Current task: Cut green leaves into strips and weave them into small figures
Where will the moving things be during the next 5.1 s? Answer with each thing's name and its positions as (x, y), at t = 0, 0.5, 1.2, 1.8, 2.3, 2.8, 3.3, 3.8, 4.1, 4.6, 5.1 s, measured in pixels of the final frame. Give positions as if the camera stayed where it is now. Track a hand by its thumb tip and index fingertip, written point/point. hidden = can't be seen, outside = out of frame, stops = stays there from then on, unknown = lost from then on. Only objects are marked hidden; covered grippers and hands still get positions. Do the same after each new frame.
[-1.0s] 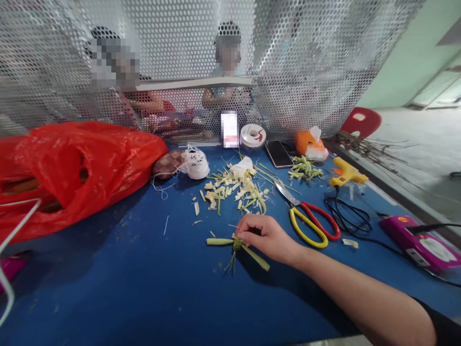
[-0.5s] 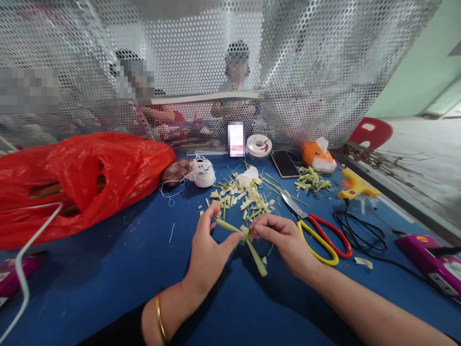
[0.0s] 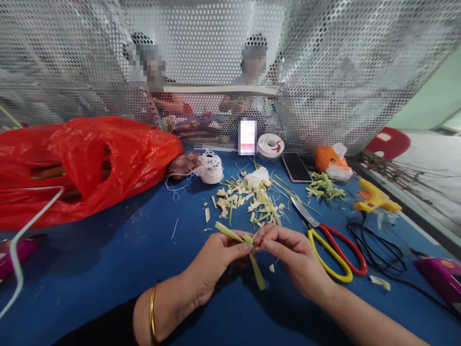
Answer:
woven green leaf figure: (249, 244) (246, 246) (236, 235) (229, 228) (224, 225) (221, 222) (225, 227) (226, 231) stops
scissors with red and yellow handles: (319, 234) (319, 234) (319, 234) (316, 224) (329, 216) (283, 246) (275, 256) (272, 259) stops
left hand: (261, 245)/(261, 243) (252, 245)/(253, 246) (244, 230)/(245, 235) (234, 222)/(237, 223) (229, 216)/(229, 218) (221, 209)/(223, 213) (227, 219)/(230, 222) (231, 222)/(231, 227) stops
right hand: (266, 242)/(266, 251) (273, 226)/(271, 233) (277, 222)/(276, 222) (323, 234)/(322, 221) (333, 230)/(327, 211) (283, 276)/(271, 233) (274, 290)/(259, 248) (269, 279)/(254, 248) (266, 275)/(252, 247) (266, 272)/(252, 250) (265, 272)/(252, 250)

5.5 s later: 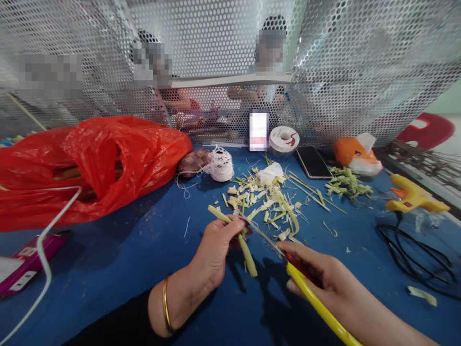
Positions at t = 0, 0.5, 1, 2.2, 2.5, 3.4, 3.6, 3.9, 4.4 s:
woven green leaf figure: (240, 231) (241, 232) (244, 224) (246, 236) (247, 235) (247, 237) (247, 237) (248, 237) (244, 213)
scissors with red and yellow handles: (289, 262) (288, 264) (305, 246) (300, 260) (300, 261) (300, 262) (299, 260) (300, 259) (308, 249)
left hand: (246, 221)/(244, 225) (248, 224)/(248, 226) (246, 216)/(251, 217) (253, 222)/(258, 227) (255, 224)/(259, 226) (255, 225)/(257, 231) (255, 225)/(257, 230) (257, 224)/(258, 230) (248, 215)/(243, 211)
right hand: (283, 280)/(269, 249) (283, 279)/(269, 265) (302, 263)/(287, 231) (296, 285)/(281, 240) (295, 280)/(279, 244) (295, 279)/(281, 259) (295, 278)/(282, 260) (293, 274)/(279, 246) (313, 270)/(287, 233)

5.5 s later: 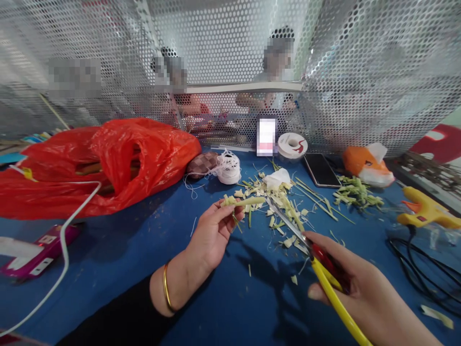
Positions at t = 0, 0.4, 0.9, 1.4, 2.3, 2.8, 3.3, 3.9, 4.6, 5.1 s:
woven green leaf figure: (235, 203) (243, 211) (245, 222) (245, 220) (243, 218) (249, 227) (262, 231) (274, 236) (274, 246) (277, 248)
scissors with red and yellow handles: (314, 256) (304, 262) (306, 265) (304, 269) (302, 269) (301, 237) (303, 246) (302, 239) stops
left hand: (235, 207)/(231, 201) (247, 216)/(240, 208) (241, 205)/(248, 214) (257, 225)/(251, 219) (255, 224)/(250, 218) (249, 215)/(257, 216) (262, 224)/(266, 219) (262, 223)/(267, 219) (272, 235)/(271, 239) (272, 236)/(274, 250)
right hand: (303, 280)/(299, 237) (297, 290)/(288, 243) (301, 285)/(288, 245) (298, 286)/(286, 248) (295, 285)/(282, 251) (307, 245)/(304, 222) (307, 250)/(294, 242) (279, 247)/(282, 266) (278, 255)/(279, 272) (291, 254)/(281, 243)

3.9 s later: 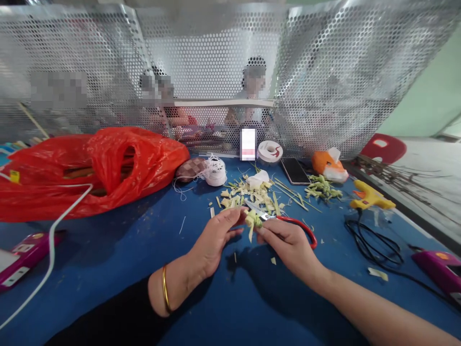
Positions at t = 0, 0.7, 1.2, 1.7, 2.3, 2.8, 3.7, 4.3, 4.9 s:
woven green leaf figure: (253, 221) (253, 230) (255, 231) (249, 227) (243, 225) (244, 224) (230, 213) stops
scissors with red and yellow handles: (276, 222) (276, 222) (276, 222) (276, 222) (277, 226) (279, 215) (272, 236) (268, 236) (269, 234)
left hand: (242, 209)/(248, 209) (251, 221)/(251, 226) (250, 219)/(253, 233) (246, 224)/(249, 224) (239, 218)/(239, 219) (238, 220)/(243, 216) (228, 214)/(228, 210) (231, 217)/(233, 210) (233, 216)/(235, 207)
right hand: (256, 229)/(260, 246) (257, 237)/(258, 253) (266, 234)/(259, 227) (266, 233)/(258, 222) (298, 241)/(282, 218) (286, 229)/(277, 209) (269, 258)/(264, 224) (266, 253)/(265, 223) (268, 249)/(266, 220)

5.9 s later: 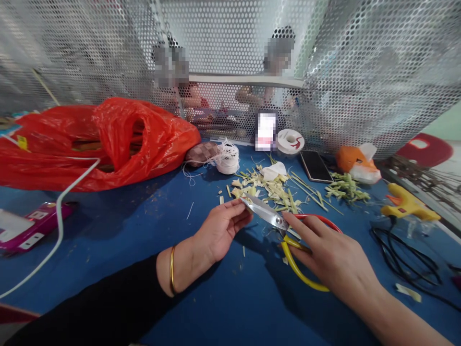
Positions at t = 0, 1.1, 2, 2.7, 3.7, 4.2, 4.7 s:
woven green leaf figure: (246, 201) (252, 205) (273, 231) (271, 229) (268, 228) (268, 232) (269, 232)
scissors with red and yellow handles: (287, 232) (291, 221) (295, 218) stops
left hand: (246, 207)/(248, 201) (245, 204)/(245, 201) (276, 230)/(274, 228) (271, 224)/(266, 229) (274, 225)/(260, 226) stops
right hand: (292, 238)/(284, 216) (296, 224)/(293, 213) (277, 237)/(272, 249) (277, 233)/(268, 246) (284, 229)/(273, 243) (272, 246)/(275, 264) (276, 240)/(270, 250)

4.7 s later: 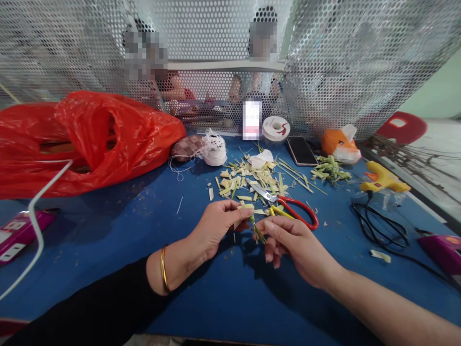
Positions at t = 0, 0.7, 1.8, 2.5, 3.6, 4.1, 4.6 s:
woven green leaf figure: (254, 218) (258, 222) (264, 217) (313, 172) (324, 164) hidden hidden
left hand: (259, 212)/(247, 215) (266, 218)/(252, 217) (254, 203)/(258, 211) (255, 209)/(255, 212) (249, 233)/(261, 212) (231, 234)/(241, 228) (232, 242)/(242, 237)
right hand: (260, 224)/(257, 234) (259, 228)/(263, 238) (264, 218)/(266, 230) (301, 180)/(308, 182) (281, 211)/(275, 203) (308, 169)/(307, 170) (315, 166)/(312, 170)

